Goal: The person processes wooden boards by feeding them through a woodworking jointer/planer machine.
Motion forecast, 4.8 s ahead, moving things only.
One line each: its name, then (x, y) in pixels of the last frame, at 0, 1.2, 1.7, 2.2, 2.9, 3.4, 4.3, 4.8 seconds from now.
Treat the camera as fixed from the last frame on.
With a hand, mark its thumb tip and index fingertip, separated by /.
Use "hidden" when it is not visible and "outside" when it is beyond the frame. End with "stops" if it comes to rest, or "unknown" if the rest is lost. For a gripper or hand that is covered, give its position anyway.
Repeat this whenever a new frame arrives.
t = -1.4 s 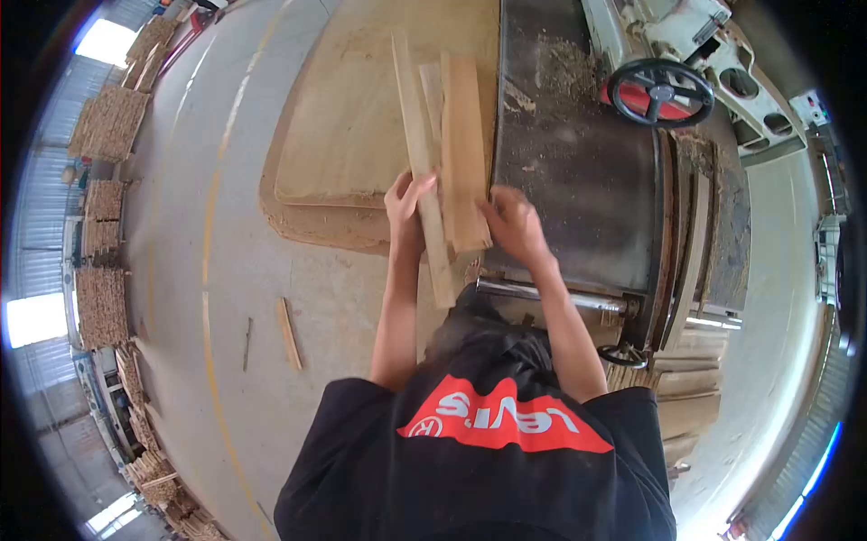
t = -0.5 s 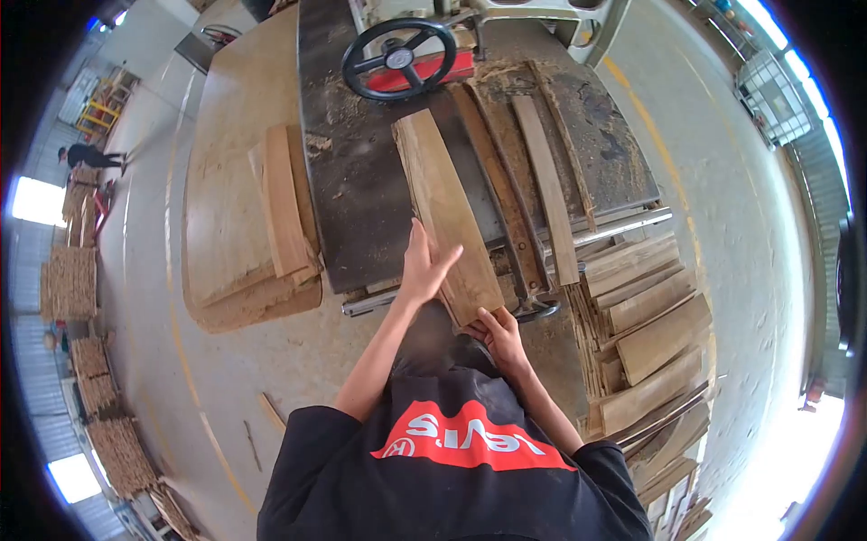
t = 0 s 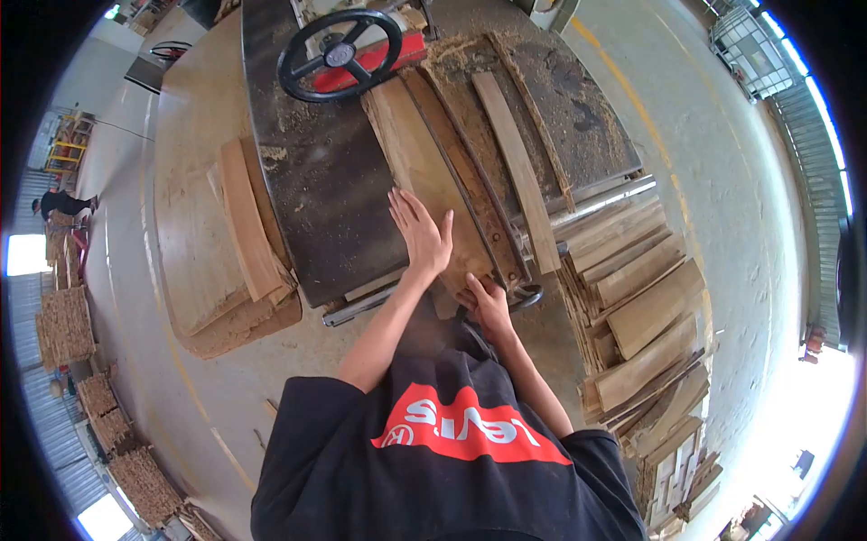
wide light wooden board: (427, 189) (384, 111) (368, 94) hidden hidden hidden hidden hidden
reddish-brown wooden board: (249, 219) (249, 219) (249, 219) (249, 219) (249, 219) (243, 208) (343, 211) (359, 211)
long narrow wooden strip: (518, 169) (518, 169) (518, 169) (518, 169) (518, 169) (518, 169) (513, 158) (514, 148)
left hand: (451, 212)/(403, 189) (301, 146)/(276, 144) (262, 225)/(221, 225) (260, 224)/(221, 226) (260, 224)/(221, 227) (257, 226)/(226, 230) (355, 217)/(346, 216) (427, 301)/(368, 241)
right hand: (470, 275)/(462, 278) (404, 131)/(403, 147) (368, 135)/(375, 144) (368, 134)/(374, 144) (369, 134)/(373, 144) (370, 145)/(370, 149) (512, 237)/(535, 215) (518, 233)/(542, 202)

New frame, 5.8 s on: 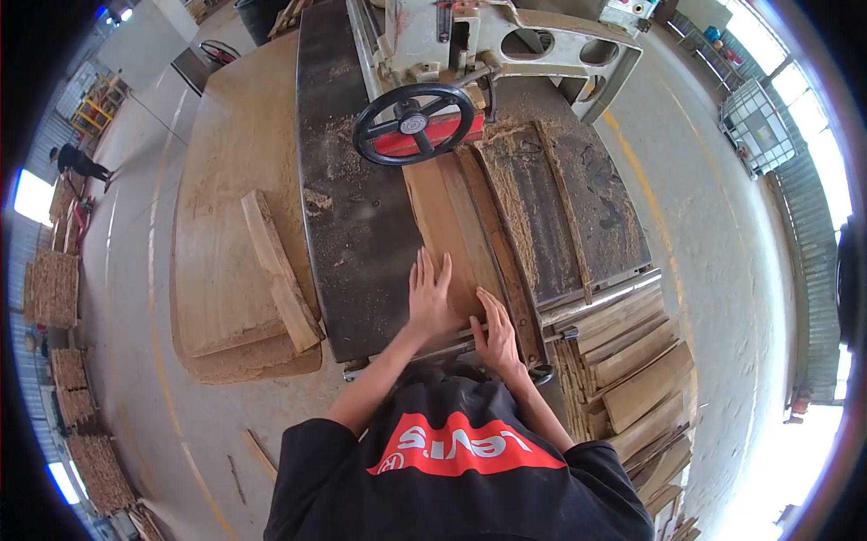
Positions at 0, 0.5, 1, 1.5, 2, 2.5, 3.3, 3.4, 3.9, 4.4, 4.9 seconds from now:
reddish-brown wooden board: (438, 227) (428, 205) (417, 184) hidden hidden hidden hidden hidden hidden hidden hidden
pale rough-edged wooden board: (279, 270) (279, 270) (275, 265) (293, 278) (365, 282) (401, 289) (464, 254) (463, 253) (464, 236) (466, 223) (433, 225)
long narrow wooden strip: (471, 233) (470, 230) (470, 229) (469, 226) (474, 229) (482, 283) (540, 223) (543, 234) stops
left hand: (470, 316)/(447, 254) (452, 255)/(423, 191) (304, 267)/(267, 272) (308, 301)/(296, 302) (353, 308)/(381, 295) (430, 316)/(424, 300) (492, 314)/(461, 279) (488, 320)/(468, 285) (474, 307)/(471, 280) (473, 306)/(473, 280) (467, 311)/(455, 284)
right hand: (476, 318)/(483, 292) (473, 309)/(474, 286) (470, 312)/(467, 291) (473, 313)/(470, 294) (489, 317)/(487, 282) (521, 358)/(522, 347) (550, 300)/(563, 280) (526, 317)/(533, 298) (479, 333)/(484, 301) (477, 315)/(480, 285) (463, 311)/(466, 285)

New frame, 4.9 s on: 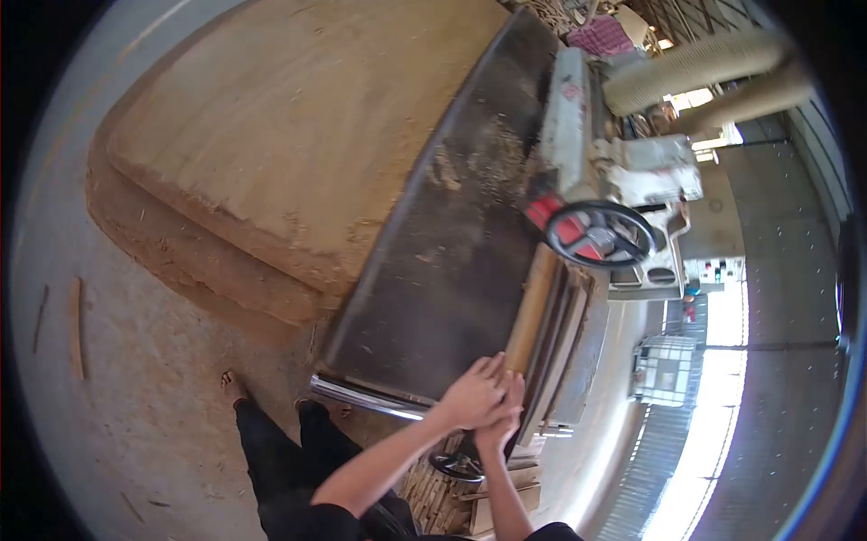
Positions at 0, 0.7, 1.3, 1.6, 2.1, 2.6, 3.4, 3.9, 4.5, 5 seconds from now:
pale rough-edged wooden board: (531, 311) hidden hidden (522, 314) (546, 338) (555, 339) (556, 291) (559, 276) (560, 261) hidden
reddish-brown wooden board: hidden hidden hidden hidden hidden hidden (449, 35) (449, 35) (437, 28) (374, 167)
left hand: (517, 407)/(505, 371) (244, 443)/(243, 429) (239, 426)/(236, 428) (241, 428)/(238, 429) (265, 399)/(280, 383) (279, 356)/(285, 355) (297, 362)/(285, 360) (427, 184)/(425, 167) (422, 104)/(418, 69) (378, 219)/(340, 167)
right hand: (493, 398)/(513, 378) (490, 392)/(511, 378) (491, 391)/(511, 377) (493, 392)/(512, 376) (501, 404)/(523, 387) (517, 383)/(539, 368) (530, 318)/(548, 303) (536, 309)/(551, 293) (548, 262)/(543, 263) (437, 396)/(445, 373)

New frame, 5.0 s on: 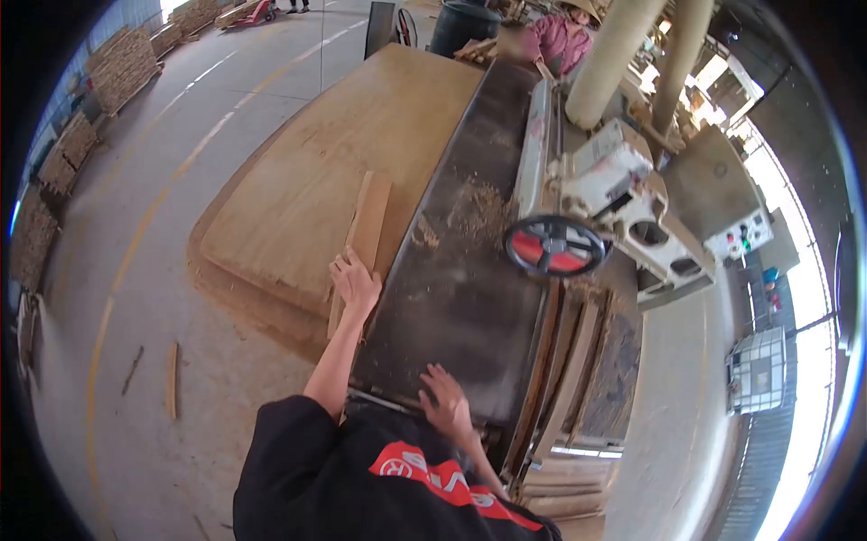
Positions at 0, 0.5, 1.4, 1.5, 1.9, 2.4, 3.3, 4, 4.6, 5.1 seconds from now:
reddish-brown wooden board: (362, 243) (463, 369) (534, 359) (535, 349) (536, 317) (551, 321) hidden hidden hidden hidden
left hand: (377, 276)/(344, 247) (431, 351)/(465, 354) (501, 355)/(518, 362) (503, 332)/(521, 342) (479, 341)/(486, 342) (476, 380)/(480, 379) outside outside outside outside
right hand: (424, 393)/(427, 375) (441, 466)/(467, 427) (490, 422)/(475, 433) (497, 403)/(484, 413) (514, 346)/(501, 357) (519, 343)/(503, 344) outside outside outside outside

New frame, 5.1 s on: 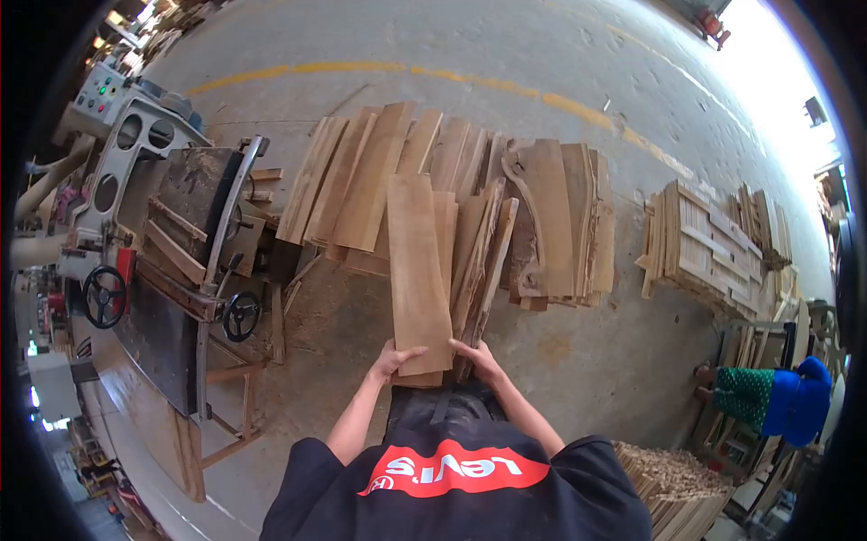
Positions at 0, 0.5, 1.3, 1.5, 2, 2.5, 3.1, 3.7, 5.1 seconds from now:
bundle of wooden boards: (440, 277) (440, 278) (451, 298) (438, 298) (246, 342) (188, 431) (184, 438) (164, 443) (163, 439)
left hand: (422, 347)/(419, 335) (375, 278)/(405, 280) (423, 331)/(423, 311) (394, 356)/(402, 328) (253, 452)/(244, 418) (176, 482)/(177, 472) (164, 470)/(170, 486) (136, 445)/(133, 447) (337, 230)/(347, 248)
right hand: (455, 339)/(450, 333) (494, 307)/(470, 305) (474, 318)/(463, 320) (460, 320)/(455, 318) (325, 387)/(327, 367) (176, 442)/(181, 426) (162, 451)/(158, 428) (173, 442)/(173, 435) (417, 245)/(414, 256)

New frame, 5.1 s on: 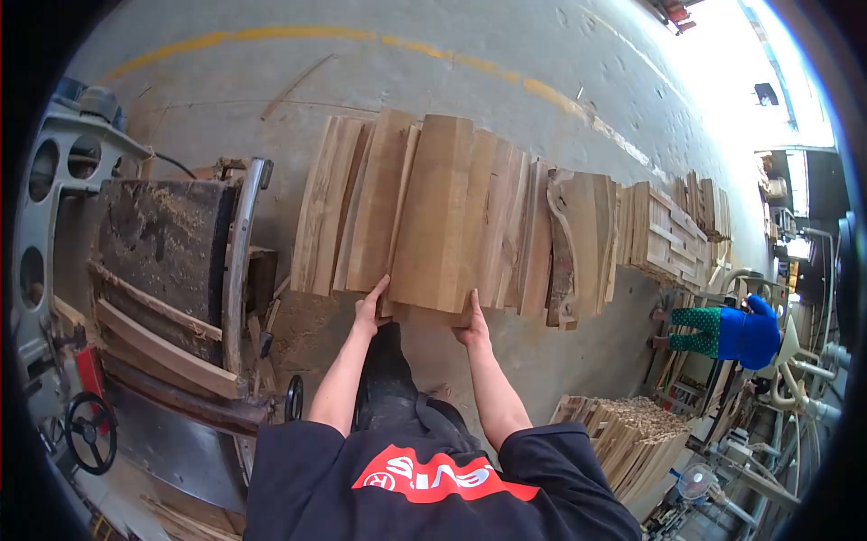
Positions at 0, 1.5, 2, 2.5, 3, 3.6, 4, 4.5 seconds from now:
bundle of wide wooden boards: (438, 216) (426, 291) (421, 408) (296, 533) outside outside outside outside
left hand: (388, 281)/(384, 289) (408, 322)/(410, 313) (422, 448)/(408, 410) outside/(318, 520) outside outside outside outside
right hand: (476, 288)/(460, 291) (452, 310)/(440, 308) (465, 416)/(454, 392) (374, 539)/(350, 516) outside outside/(188, 536) outside/(190, 534) (227, 528)/(217, 520)

